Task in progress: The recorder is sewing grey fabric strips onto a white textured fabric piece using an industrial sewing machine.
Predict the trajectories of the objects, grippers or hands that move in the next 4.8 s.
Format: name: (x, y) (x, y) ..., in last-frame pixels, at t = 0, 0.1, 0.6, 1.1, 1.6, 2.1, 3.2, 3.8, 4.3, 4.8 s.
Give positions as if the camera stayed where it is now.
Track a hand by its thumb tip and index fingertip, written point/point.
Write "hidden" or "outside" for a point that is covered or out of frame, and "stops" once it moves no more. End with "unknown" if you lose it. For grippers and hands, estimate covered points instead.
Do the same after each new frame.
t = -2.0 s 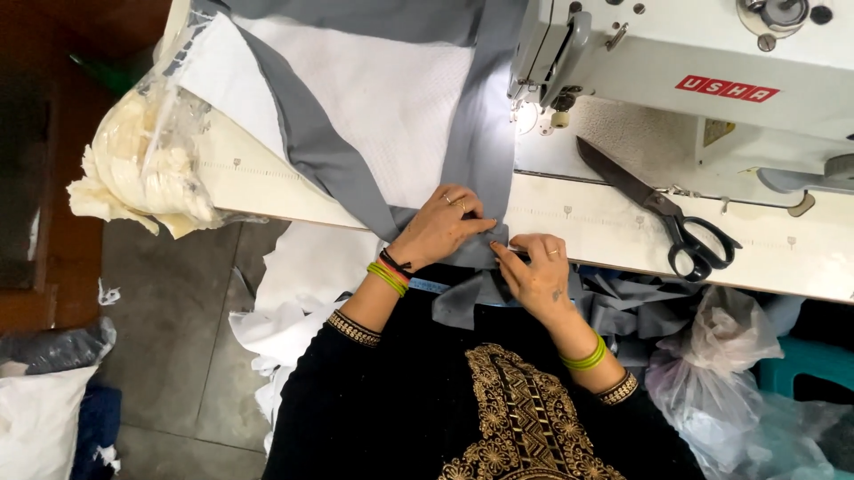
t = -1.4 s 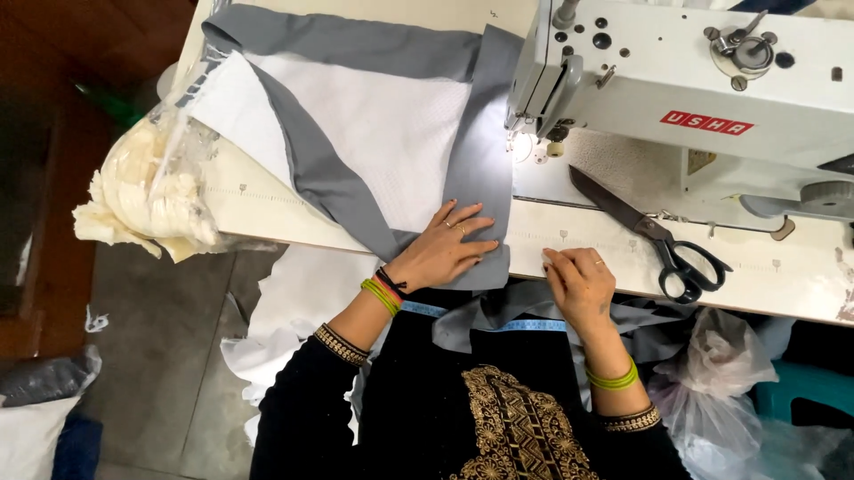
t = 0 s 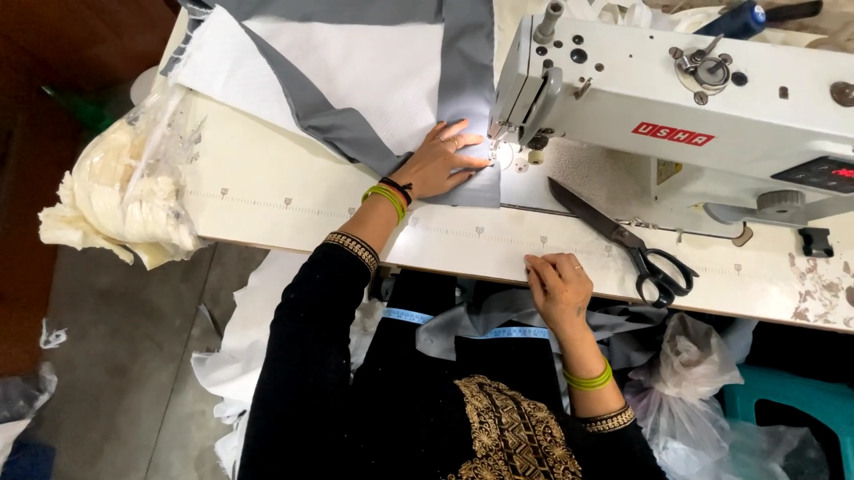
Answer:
white fabric panel with grey borders: (354, 73) (353, 75) (354, 73) (352, 74) (351, 76) (354, 64) (352, 81) (360, 84) (357, 84) (357, 97)
left hand: (467, 176)/(485, 169) (466, 176)/(485, 170) (466, 174)/(483, 168) (467, 173)/(482, 167) (468, 171)/(483, 165) (463, 148)/(482, 129) (479, 169)/(497, 157) (463, 179)/(472, 173) (470, 198)/(480, 193) (464, 206)/(483, 202)
right hand: (531, 268)/(530, 258) (532, 267)/(530, 258) (530, 266)/(530, 259) (530, 267)/(529, 261) (526, 269)/(527, 260) (453, 233)/(469, 185) (429, 234)/(449, 192) (435, 250)/(452, 202) (430, 256)/(448, 214) (699, 250)/(713, 228)

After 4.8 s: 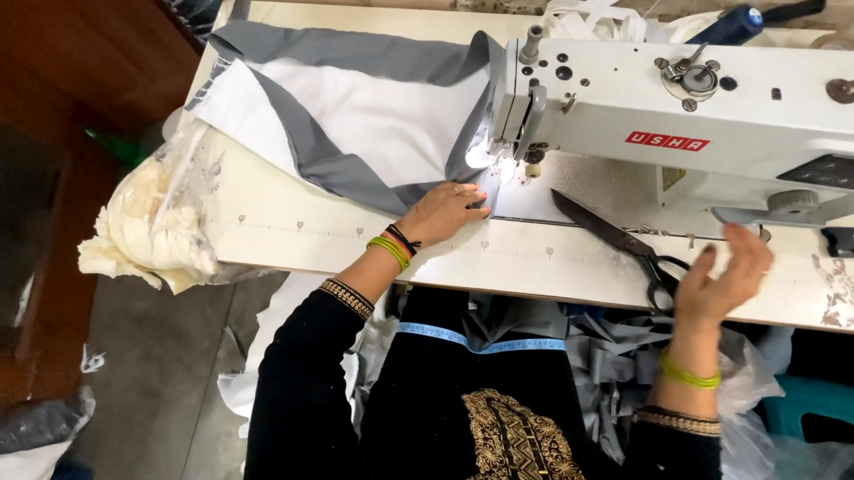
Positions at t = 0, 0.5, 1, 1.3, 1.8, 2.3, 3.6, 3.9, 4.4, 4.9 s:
white fabric panel with grey borders: (360, 117) (356, 112) (355, 115) (357, 112) (359, 107) (352, 101) (345, 115) (343, 115) (310, 143) (307, 199)
large black tailor's scissors: (635, 248) (635, 248) (635, 248) (635, 248) (635, 248) (635, 248) (522, 262) (510, 242) (546, 290) (620, 232)
left hand: (467, 215)/(484, 211) (467, 214)/(486, 209) (468, 212)/(486, 204) (467, 216)/(485, 209) (478, 196)/(492, 188) (498, 210)/(502, 175) (465, 168)/(466, 159) (467, 164)/(466, 158) (416, 233)/(415, 230) (303, 179)/(276, 166)
right hand: (700, 248)/(711, 226) (751, 253)/(740, 232) (735, 252)/(715, 240) (746, 255)/(732, 239) (757, 255)/(763, 231) (704, 283)/(703, 267) (553, 276)/(528, 301) (533, 251)/(508, 273) (569, 316)/(562, 330) (637, 283)/(646, 267)

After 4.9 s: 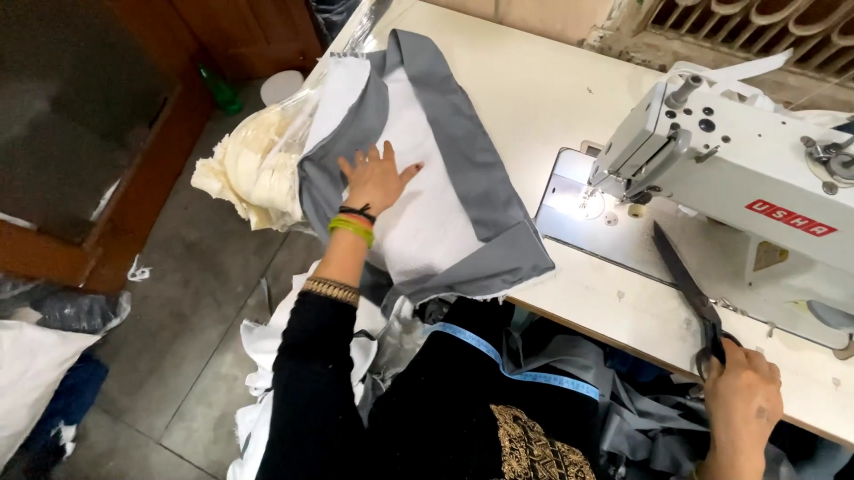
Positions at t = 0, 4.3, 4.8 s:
white fabric panel with grey borders: (414, 184) (512, 264) (512, 264)
plain white textured fabric piece: hidden (220, 351) (232, 329)
left hand: (419, 165)/(397, 148) (294, 335)/(271, 331) (244, 331)/(239, 327)

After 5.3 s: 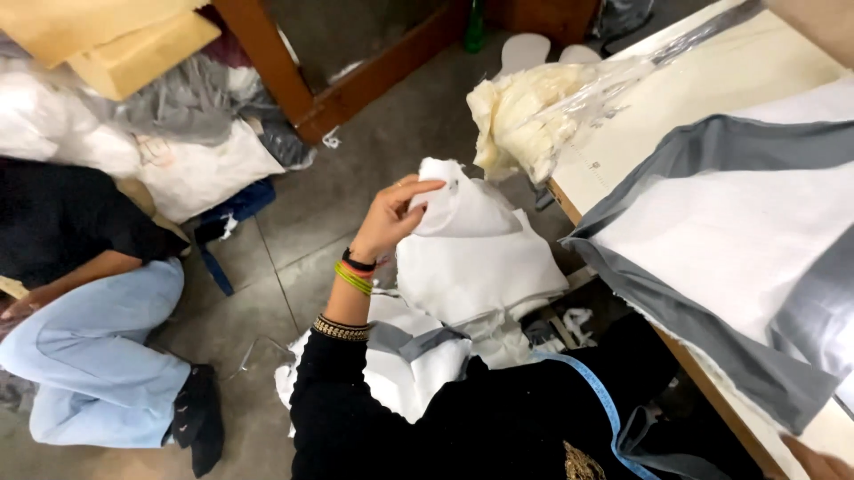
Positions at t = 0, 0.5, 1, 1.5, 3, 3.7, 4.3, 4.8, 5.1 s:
white fabric panel with grey borders: (727, 253) (727, 253) (727, 253) (727, 253) (727, 253) (727, 253) (646, 142) (615, 169) (630, 158)
plain white textured fabric piece: (460, 207) (544, 256) (526, 260) (532, 162) (822, 71) (731, 160) (744, 145) (687, 151) (696, 151)
left hand: (417, 207)/(436, 180) (488, 222)/(531, 207) (504, 225)/(532, 169) (438, 217)/(440, 183) (633, 33)/(661, 34) (597, 169)/(604, 165) (525, 215)/(521, 208) (541, 208)/(545, 200) (554, 198)/(553, 191)
right hand: (794, 457)/(795, 420) (560, 256)/(562, 198) (527, 215)/(522, 204) (548, 92)/(539, 80) outside (603, 188)/(618, 162) (686, 101)/(685, 95) (565, 195)/(563, 189) (575, 195)/(571, 188)

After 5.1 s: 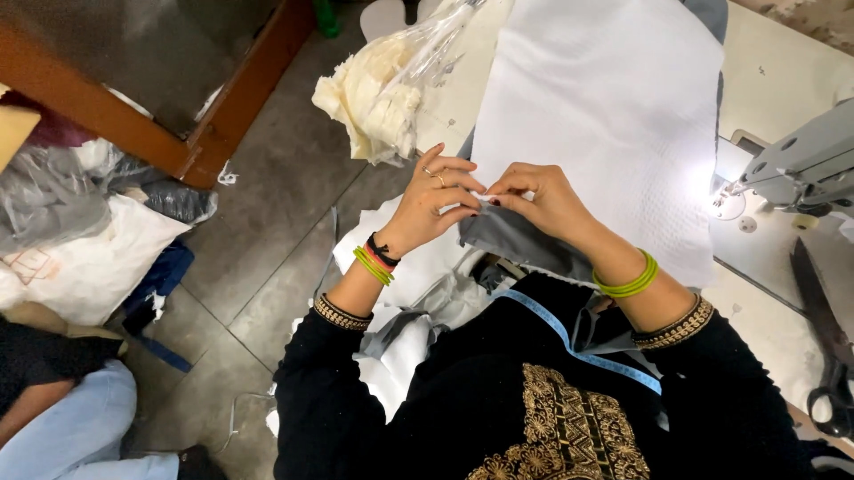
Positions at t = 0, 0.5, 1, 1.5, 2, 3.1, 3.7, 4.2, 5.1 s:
white fabric panel with grey borders: (534, 240) (597, 209) (651, 217) (586, 241) (576, 240) (566, 230) (556, 219) (542, 239) (546, 230)
plain white textured fabric piece: (600, 127) (602, 105) (648, 102) (598, 115) (595, 119) (584, 119) (580, 108) (568, 111) (562, 131)
left hand: (476, 216)/(472, 211) (460, 168)/(460, 160) (443, 166)/(442, 159) (420, 183)/(420, 175) (411, 185)/(410, 178) (391, 171)/(391, 167) (381, 158)/(382, 152) (391, 171)/(390, 166) (401, 177)/(396, 174)
right hand: (496, 201)/(490, 196) (632, 241)/(630, 225) (754, 222)/(762, 212) (657, 239)/(653, 226) (664, 259)/(656, 250) (663, 279)/(651, 274) (669, 267)/(683, 257) (682, 259)/(693, 254) (700, 267)/(687, 256)

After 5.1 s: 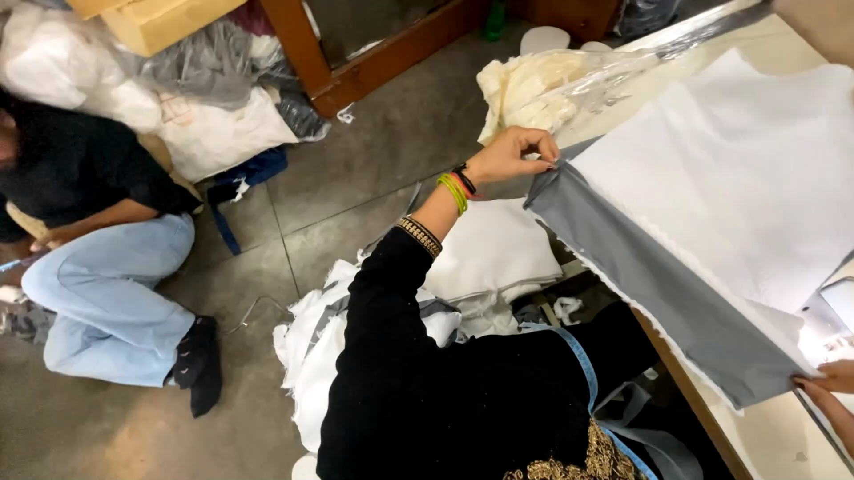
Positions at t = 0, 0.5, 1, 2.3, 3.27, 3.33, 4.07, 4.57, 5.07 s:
white fabric panel with grey borders: (660, 280) (668, 290) (674, 257) (675, 284) (676, 286) (672, 278) (649, 112) (671, 267) (665, 255)
plain white textured fabric piece: (721, 193) (738, 194) (767, 161) (768, 175) (747, 172) (748, 164) (750, 31) (708, 70) (723, 92)
left hand: (548, 169)/(546, 165) (545, 167)/(545, 162) (536, 147)/(538, 139) (542, 184)/(552, 171) (541, 191)/(546, 180) (540, 188)/(545, 177) outside outside outside
right hand: (800, 397)/(788, 380) (801, 400)/(813, 395) (832, 356)/(853, 348) (832, 384)/(838, 371) (825, 372)/(838, 361) (827, 371)/(839, 359) (714, 274)/(724, 283) (627, 400)/(622, 386) (613, 400)/(617, 389)

